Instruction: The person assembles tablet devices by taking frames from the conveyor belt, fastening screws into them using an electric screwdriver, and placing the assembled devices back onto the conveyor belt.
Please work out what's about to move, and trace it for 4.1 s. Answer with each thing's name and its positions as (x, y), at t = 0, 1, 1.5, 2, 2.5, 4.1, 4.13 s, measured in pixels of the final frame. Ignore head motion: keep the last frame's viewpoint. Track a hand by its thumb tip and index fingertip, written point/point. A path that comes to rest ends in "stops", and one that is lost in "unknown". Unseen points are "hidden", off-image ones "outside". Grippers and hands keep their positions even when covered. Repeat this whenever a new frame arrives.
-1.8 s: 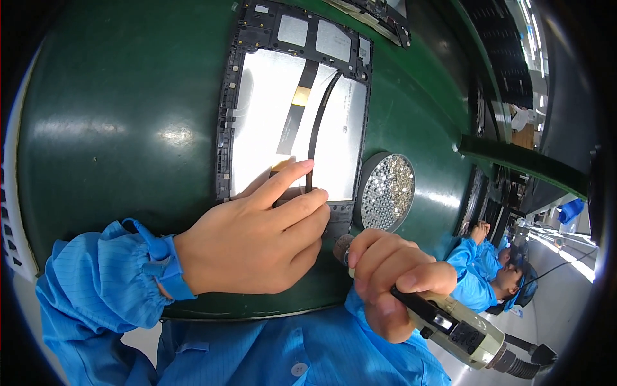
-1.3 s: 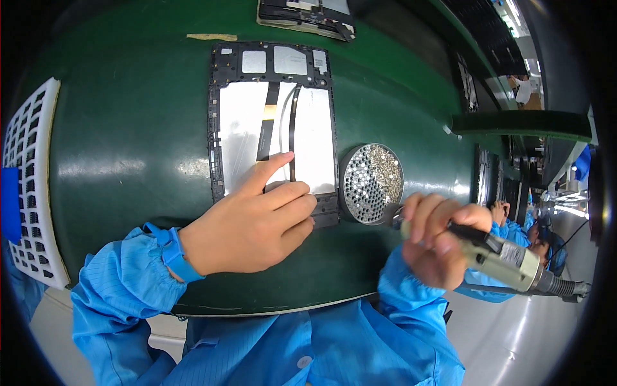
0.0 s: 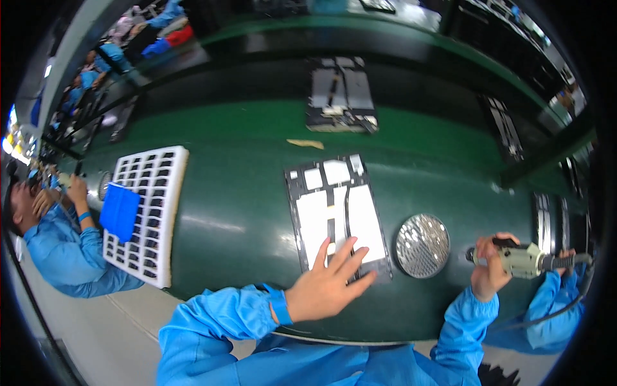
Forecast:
pale green electric screwdriver: (516, 260) (521, 229) (509, 239) (518, 245) (519, 247) (525, 248) (522, 253)
black tablet frame with silver panel: (335, 220) (230, 95) stops
black tablet frame with silver panel: (342, 94) (319, 89) (320, 81) (359, 190) (364, 231) (353, 209) (353, 209)
left hand: (354, 293)/(369, 275) (325, 135)/(324, 106) (299, 113)/(310, 91) (299, 218)/(318, 193) (347, 292)/(363, 277) (360, 289)/(368, 279) (360, 290)/(368, 280)
right hand: (491, 250)/(501, 234) (497, 224)/(503, 218) (483, 232)/(497, 221) (491, 237)/(505, 225) (490, 239)/(501, 226) (504, 234)/(511, 214) (501, 242)/(509, 218)

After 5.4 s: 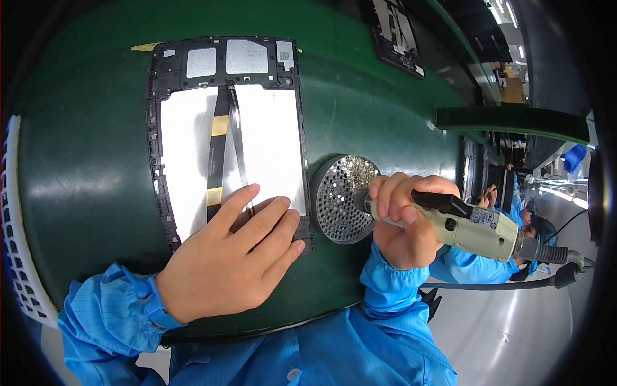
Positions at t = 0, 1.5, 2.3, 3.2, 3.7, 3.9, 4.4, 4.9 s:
pale green electric screwdriver: (465, 227) (449, 300) (456, 226) (431, 332) (413, 349) (410, 356) (479, 305) (482, 208)
black tablet frame with silver panel: (229, 150) (230, 146) (232, 144) (220, 153) (201, 157) (202, 157) (212, 180) (269, 185)
left hand: (275, 257)/(293, 246) (286, 257)/(295, 241) (281, 254)/(296, 244) (271, 259)/(269, 254) (263, 261)/(259, 257) (265, 259)/(261, 255) (270, 264)/(272, 251) (263, 264)/(270, 251)
right hand: (409, 215)/(430, 179) (381, 295)/(411, 261) (411, 214)/(432, 179) (355, 320)/(387, 288) (323, 320)/(347, 299) (318, 318)/(341, 301) (423, 283)/(461, 246) (455, 188)/(467, 176)

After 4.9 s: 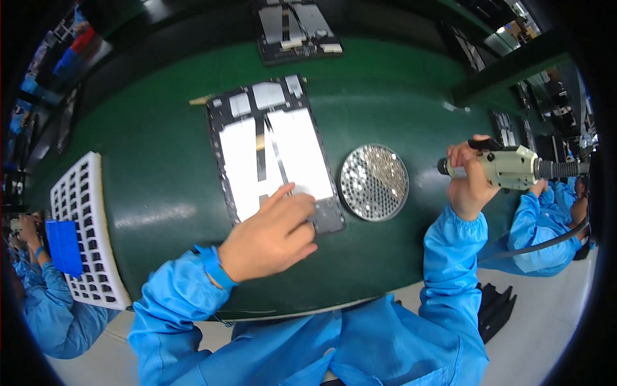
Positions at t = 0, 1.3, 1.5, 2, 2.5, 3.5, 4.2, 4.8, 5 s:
pale green electric screwdriver: (503, 167) (477, 156) (476, 156) (469, 149) (502, 154) (463, 200) (482, 213) (428, 223) (413, 224)
black tablet frame with silver panel: (273, 159) (185, 47) stops
black tablet frame with silver panel: (297, 28) (288, 10) (310, 29) (310, 173) (294, 166) (284, 163) (286, 165) (290, 160) (289, 160)
left hand: (309, 248)/(311, 233) (253, 50)/(263, 33) (240, 97)/(256, 63) (276, 256)/(271, 215) (312, 230)/(317, 207) (323, 234)/(327, 218) (325, 243)/(327, 230) (326, 235)/(328, 222) (323, 236)/(327, 223)
right hand: (470, 155)/(478, 140) (452, 151)/(460, 141) (452, 152)/(460, 139) (445, 154)/(453, 134) (477, 154)/(477, 129) (430, 214)/(428, 174) (461, 225)/(467, 175) (394, 247)/(396, 201) (383, 247)/(385, 201)

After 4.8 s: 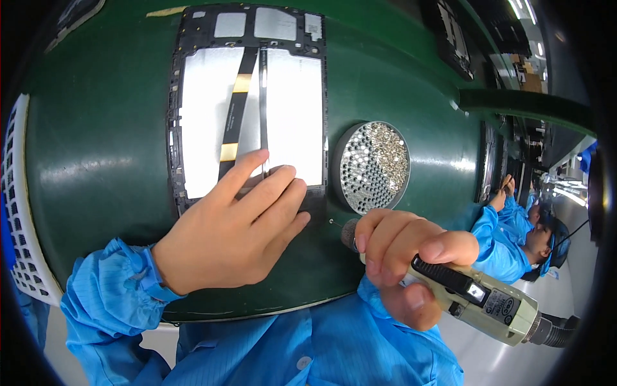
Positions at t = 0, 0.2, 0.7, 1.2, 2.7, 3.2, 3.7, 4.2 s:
pale green electric screwdriver: (472, 297) (406, 308) (393, 334) (497, 265) outside outside (521, 256) (516, 239)
black tablet frame with silver panel: (249, 114) (234, 114) (225, 119) (238, 115) (222, 118) (209, 122) (236, 121) (256, 116)
left hand: (286, 231)/(292, 213) (283, 233)/(291, 215) (289, 231)/(292, 208) (279, 234)/(296, 215) (279, 240)/(278, 227) (277, 239)/(277, 227) (269, 226)/(271, 219) (261, 232)/(266, 225)
right hand: (408, 303)/(438, 250) (395, 304)/(420, 245) (368, 291)/(399, 251) (448, 240)/(475, 196) (353, 296)/(391, 258) (337, 307)/(366, 261) (483, 225)/(501, 186) (470, 214)/(489, 182)

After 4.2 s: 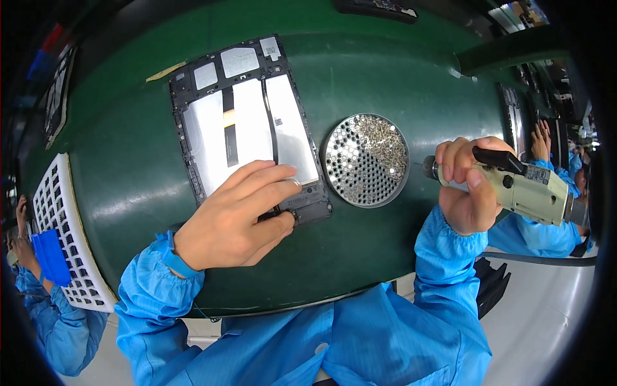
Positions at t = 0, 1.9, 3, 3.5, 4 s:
pale green electric screwdriver: (516, 187) (521, 183) (517, 140) (518, 155) (518, 155)
black tablet frame with silver panel: (247, 133) (78, 64) stops
left hand: (282, 228)/(282, 220) (274, 194)/(270, 196) (331, 220)/(322, 217) (329, 246)/(324, 238) (224, 289)/(218, 281)
right hand: (475, 176)/(488, 136) (473, 167)/(483, 126) (486, 132)/(490, 114) (365, 315)/(390, 290) (284, 317)/(252, 307)

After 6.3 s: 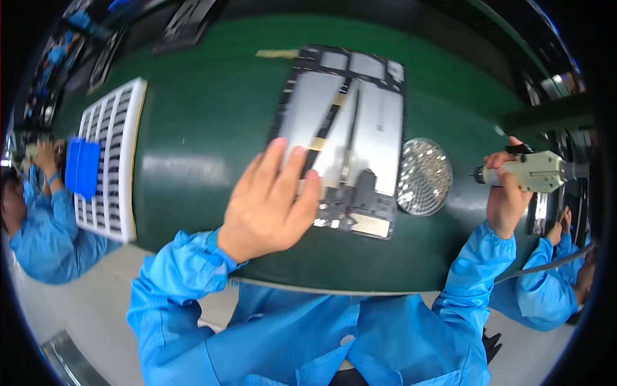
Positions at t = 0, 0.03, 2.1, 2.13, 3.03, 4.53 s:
pale green electric screwdriver: (532, 173) (530, 170) (491, 190) (488, 186) (479, 190) (475, 210)
left hand: (296, 186)/(303, 169) (297, 190)/(307, 174) (346, 229)/(365, 220) (347, 230)/(366, 221) (357, 228)/(376, 218) (364, 227)/(376, 214)
right hand: (501, 171)/(511, 137) (501, 170)/(510, 136) (463, 218)/(480, 181) (460, 217)/(476, 180) (458, 214)/(474, 181) (443, 239)/(463, 204)

